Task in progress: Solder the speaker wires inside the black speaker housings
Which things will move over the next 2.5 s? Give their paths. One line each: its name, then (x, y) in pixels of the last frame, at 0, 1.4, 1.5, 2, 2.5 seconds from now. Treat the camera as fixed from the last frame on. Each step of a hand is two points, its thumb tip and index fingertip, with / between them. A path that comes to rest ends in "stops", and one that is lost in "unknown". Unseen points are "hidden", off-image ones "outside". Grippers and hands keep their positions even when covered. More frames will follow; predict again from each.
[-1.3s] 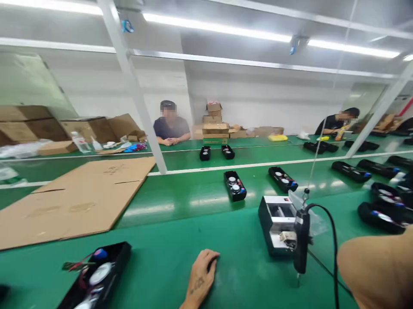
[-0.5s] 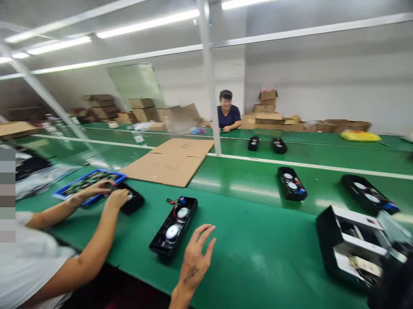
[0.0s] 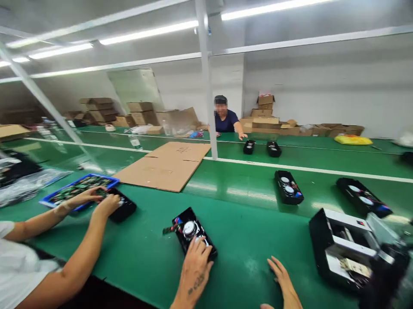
black speaker housing with two drivers: (194, 238) (284, 263) (285, 264) (282, 263) (282, 261)
left hand: (205, 260)/(213, 248) (260, 255)/(259, 256) (256, 250)/(257, 253) (264, 279)/(268, 271) (259, 276)/(269, 276)

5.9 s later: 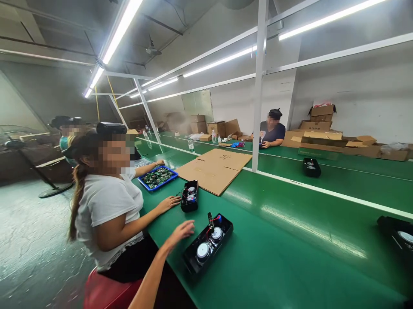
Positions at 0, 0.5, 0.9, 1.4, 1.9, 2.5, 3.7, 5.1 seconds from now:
black speaker housing with two drivers: (208, 245) (246, 257) (262, 259) outside outside outside (327, 307) outside
left hand: (194, 221)/(193, 220) (247, 268)/(228, 246) (251, 267)/(245, 252) (282, 283)/(278, 270) (297, 298)/(296, 296) outside outside/(309, 301) outside

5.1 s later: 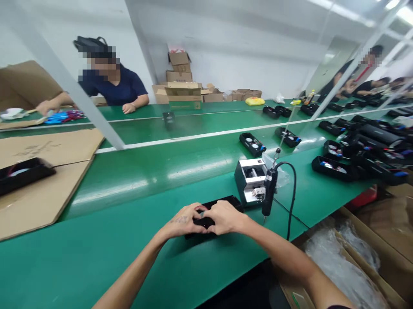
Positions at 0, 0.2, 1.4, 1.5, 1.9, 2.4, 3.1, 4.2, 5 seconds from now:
black corded electric screwdriver: (269, 192) (269, 192) (267, 181) (267, 180) (266, 196) (226, 218) (221, 223) (309, 168) (266, 192)
left hand: (205, 233)/(203, 228) (204, 239)/(204, 237) (203, 236)/(206, 236) (203, 236)/(206, 236) (210, 242)/(206, 240) (210, 243)/(212, 236) (211, 241)/(213, 231) (205, 235)/(206, 235) (209, 239)/(205, 238)
right hand: (208, 232)/(204, 221) (237, 211)/(234, 206) unknown

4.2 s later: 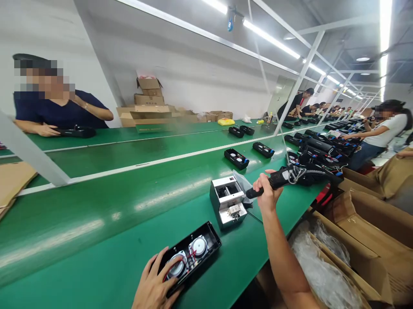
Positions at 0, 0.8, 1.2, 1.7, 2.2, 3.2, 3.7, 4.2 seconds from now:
black corded electric screwdriver: (270, 183) (238, 212) (213, 236) (191, 249) (193, 250) (234, 228) (234, 232) (234, 226)
left hand: (179, 279)/(179, 279) (184, 284)/(179, 284) (186, 289)/(182, 285) (187, 287)/(185, 280) (188, 288)/(188, 278) (179, 288)/(181, 286) (180, 289)/(180, 289) (188, 278)/(192, 262)
right hand: (261, 174)/(266, 174) (222, 214)/(228, 211) (190, 248)/(196, 240) (167, 264)/(176, 253) (170, 264)/(177, 256) (222, 228)/(224, 225) (221, 233)/(222, 231) (215, 229)/(220, 225)

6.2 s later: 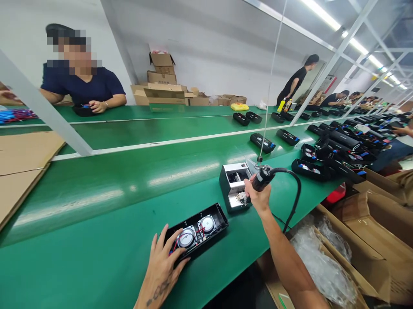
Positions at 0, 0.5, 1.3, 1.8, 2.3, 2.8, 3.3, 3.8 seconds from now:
black corded electric screwdriver: (259, 181) (233, 220) (212, 229) (210, 229) (208, 230) (250, 196) (220, 219) (235, 213)
left hand: (183, 251)/(183, 252) (195, 249)/(197, 249) (194, 249)/(198, 247) (193, 249)/(199, 245) (193, 249)/(199, 244) (192, 248)/(195, 249) (193, 249)/(196, 248) (190, 251)/(191, 241)
right hand: (243, 180)/(249, 182) (213, 226)/(218, 221) (187, 239)/(193, 231) (185, 240)/(192, 231) (184, 240)/(192, 232) (237, 193)/(241, 191) (200, 225)/(206, 219) (216, 217)/(218, 213)

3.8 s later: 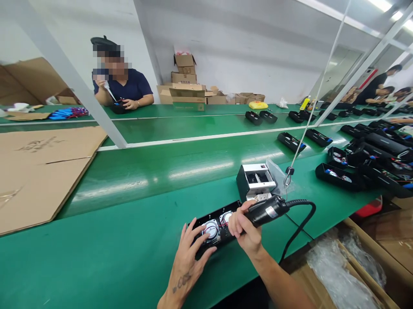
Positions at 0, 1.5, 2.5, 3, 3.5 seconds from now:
black speaker housing with two drivers: (218, 227) (215, 224) (217, 226) (217, 228) (210, 225)
black corded electric screwdriver: (259, 214) (279, 183) (239, 224) (239, 221) (239, 219)
left hand: (210, 243)/(211, 234) (203, 242)/(201, 236) (205, 245)/(213, 241) (208, 244)/(213, 240) (201, 240)/(204, 237)
right hand: (239, 215)/(242, 211) (266, 182)/(271, 182) (215, 229)/(221, 216) unknown

